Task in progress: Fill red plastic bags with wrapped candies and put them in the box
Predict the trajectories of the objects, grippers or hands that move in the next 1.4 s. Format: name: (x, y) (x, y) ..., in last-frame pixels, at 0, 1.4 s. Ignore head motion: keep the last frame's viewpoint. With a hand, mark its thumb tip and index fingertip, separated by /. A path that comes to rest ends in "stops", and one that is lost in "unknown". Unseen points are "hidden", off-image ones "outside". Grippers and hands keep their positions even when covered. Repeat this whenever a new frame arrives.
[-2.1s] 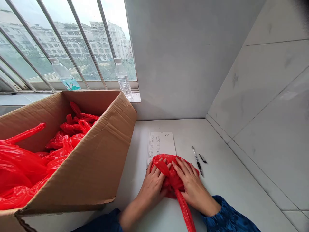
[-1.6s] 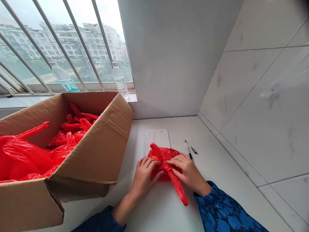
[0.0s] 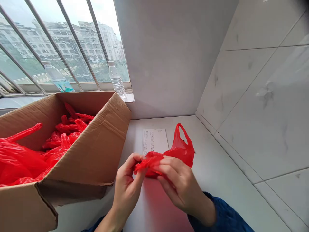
red plastic bag of candies: (170, 157) (170, 175)
right hand: (162, 177)/(155, 173) (180, 165)/(170, 158)

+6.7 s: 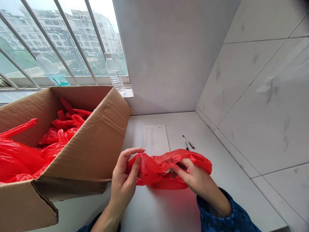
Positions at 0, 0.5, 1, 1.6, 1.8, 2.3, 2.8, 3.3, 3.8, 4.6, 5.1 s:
red plastic bag of candies: (167, 169) (166, 173) (165, 174) (165, 172) (164, 170) (163, 164) (161, 166) (167, 154) (157, 153) (155, 159) (157, 154)
dark red candy packet with white label: (168, 171) (164, 164) (162, 163) (173, 159) (178, 161) (169, 164) hidden hidden hidden hidden hidden
left hand: (140, 157)/(142, 152) (137, 153)/(143, 154) (153, 162)/(155, 166) (147, 157)/(151, 158) (147, 160)/(150, 156) (138, 171)/(141, 169) (148, 183)/(130, 152) (133, 118)/(139, 128) (146, 124)/(148, 133) (160, 132)/(157, 144) (152, 128)/(154, 134)
right hand: (165, 154)/(163, 156) (171, 155)/(168, 166) (168, 155)/(166, 165) (180, 152)/(177, 159) (186, 155)/(186, 161) (177, 161)/(174, 160) (182, 160)/(185, 141) (210, 115)/(208, 125) (176, 115)/(174, 118) (154, 129)/(146, 125) (162, 123)/(154, 130)

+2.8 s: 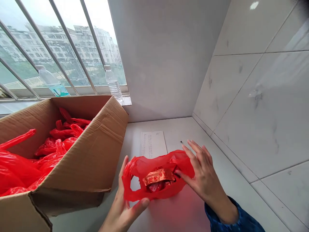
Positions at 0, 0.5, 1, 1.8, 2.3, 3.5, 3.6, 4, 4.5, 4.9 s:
red plastic bag of candies: (159, 174) (164, 161) (155, 160) (153, 166) (155, 162) (159, 152) (159, 150) (159, 157) (158, 153) (159, 154)
left hand: (147, 192)/(128, 160) (132, 127)/(137, 136) (144, 132)/(147, 141) (157, 139)/(155, 151) (150, 136)/(152, 141) (132, 132)/(133, 130) (131, 130)/(132, 128) (149, 152)/(143, 141) (157, 151)/(156, 142) (157, 152)/(156, 143)
right hand: (180, 167)/(182, 148) (203, 122)/(202, 132) (173, 123)/(171, 126) (152, 137)/(145, 133) (159, 130)/(152, 137) (188, 156)/(193, 161) (184, 152)/(190, 156) (179, 137)/(175, 138) (161, 149)/(158, 140) (160, 151)/(157, 142)

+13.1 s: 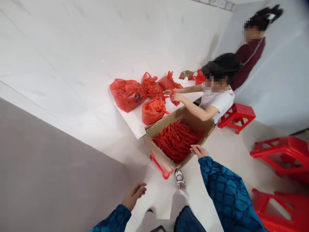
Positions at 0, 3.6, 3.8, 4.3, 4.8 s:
bunch of red plastic bags: hidden (171, 138) (169, 135) (170, 130) (171, 125)
left hand: (148, 178)/(148, 180) (163, 143)/(161, 144) unknown

